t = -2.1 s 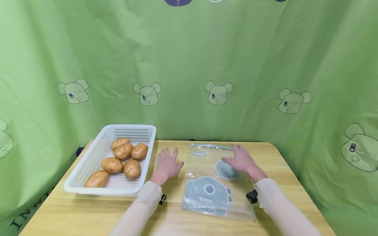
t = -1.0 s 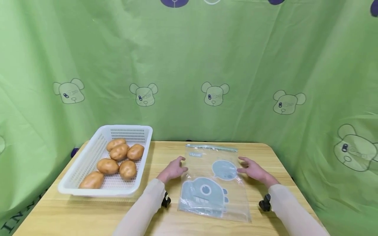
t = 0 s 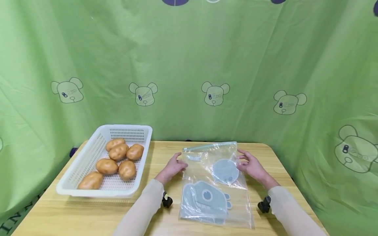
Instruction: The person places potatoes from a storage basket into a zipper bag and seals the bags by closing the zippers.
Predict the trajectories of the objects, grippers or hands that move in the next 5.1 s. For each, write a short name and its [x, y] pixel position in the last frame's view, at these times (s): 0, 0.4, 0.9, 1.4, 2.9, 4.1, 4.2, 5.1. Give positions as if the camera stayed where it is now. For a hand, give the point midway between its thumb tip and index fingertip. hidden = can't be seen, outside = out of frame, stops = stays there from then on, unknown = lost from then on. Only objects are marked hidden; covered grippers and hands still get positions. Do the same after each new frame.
clear zipper bag with blue print: [214, 182] [214, 180] [214, 180] [215, 182] [220, 176] [214, 171] [212, 171] [216, 173]
left hand: [194, 158] [193, 158] [195, 163] [189, 151] [200, 165] stops
right hand: [246, 157] [247, 153] [244, 152] [241, 154] [227, 136] [213, 135] [211, 137] [200, 151]

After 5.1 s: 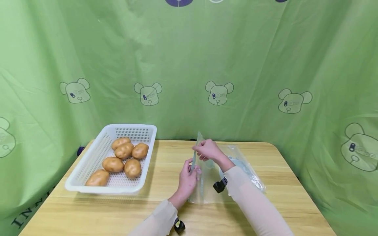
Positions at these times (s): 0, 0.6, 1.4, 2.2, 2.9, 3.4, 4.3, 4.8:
clear zipper bag with blue print: [220, 172] [220, 172] [218, 167] [213, 164] [212, 162] [212, 162] [215, 164] [215, 165]
left hand: [205, 163] [204, 161] [202, 160] [196, 157] [191, 155] [185, 155] [188, 155] [194, 153]
right hand: [204, 150] [206, 150] [207, 148] [213, 147] [223, 142] [228, 139] [234, 140] [226, 143]

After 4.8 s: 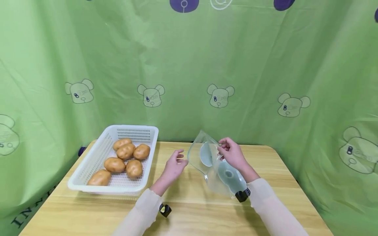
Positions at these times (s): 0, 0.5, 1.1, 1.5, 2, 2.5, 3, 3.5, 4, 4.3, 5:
brown potato: [134, 169] [134, 169] [134, 169] [134, 169] [135, 169] [135, 170] [135, 169] [137, 162] [134, 150] [134, 144] [152, 136]
left hand: [195, 154] [172, 139] [153, 150] [150, 156] [148, 163] [149, 167] [148, 167] [148, 160] [147, 148] [147, 141] [164, 133]

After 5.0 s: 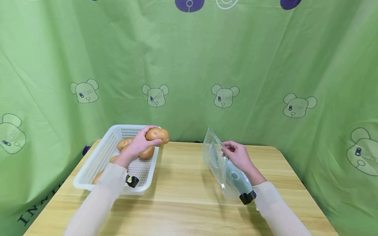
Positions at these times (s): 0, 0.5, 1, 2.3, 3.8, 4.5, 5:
brown potato: [157, 136] [175, 143] [193, 150] [201, 159] [221, 166] stops
left hand: [169, 133] [187, 140] [203, 146] [212, 157] [207, 150] [167, 134] [162, 140]

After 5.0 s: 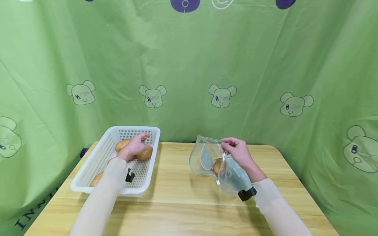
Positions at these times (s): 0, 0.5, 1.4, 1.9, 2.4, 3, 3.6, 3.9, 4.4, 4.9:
brown potato: [145, 153] [144, 153] [144, 152] [144, 155] [144, 155] [141, 145] [146, 139] [152, 138] [169, 141] [186, 149]
left hand: [160, 141] [158, 147] [157, 152] [157, 152] [156, 155] [155, 144] [160, 138] [166, 136] [182, 139] [197, 146]

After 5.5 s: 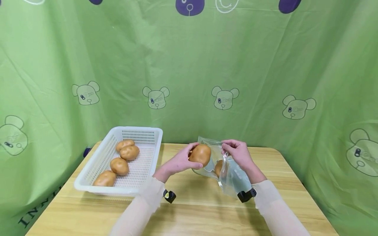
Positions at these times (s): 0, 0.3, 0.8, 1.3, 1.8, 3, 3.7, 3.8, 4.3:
brown potato: [200, 155] [202, 157] [204, 157] [222, 177] [223, 180] stops
left hand: [210, 153] [212, 154] [214, 154] [212, 151] [201, 153] [137, 163] [130, 167] [130, 167] [133, 165]

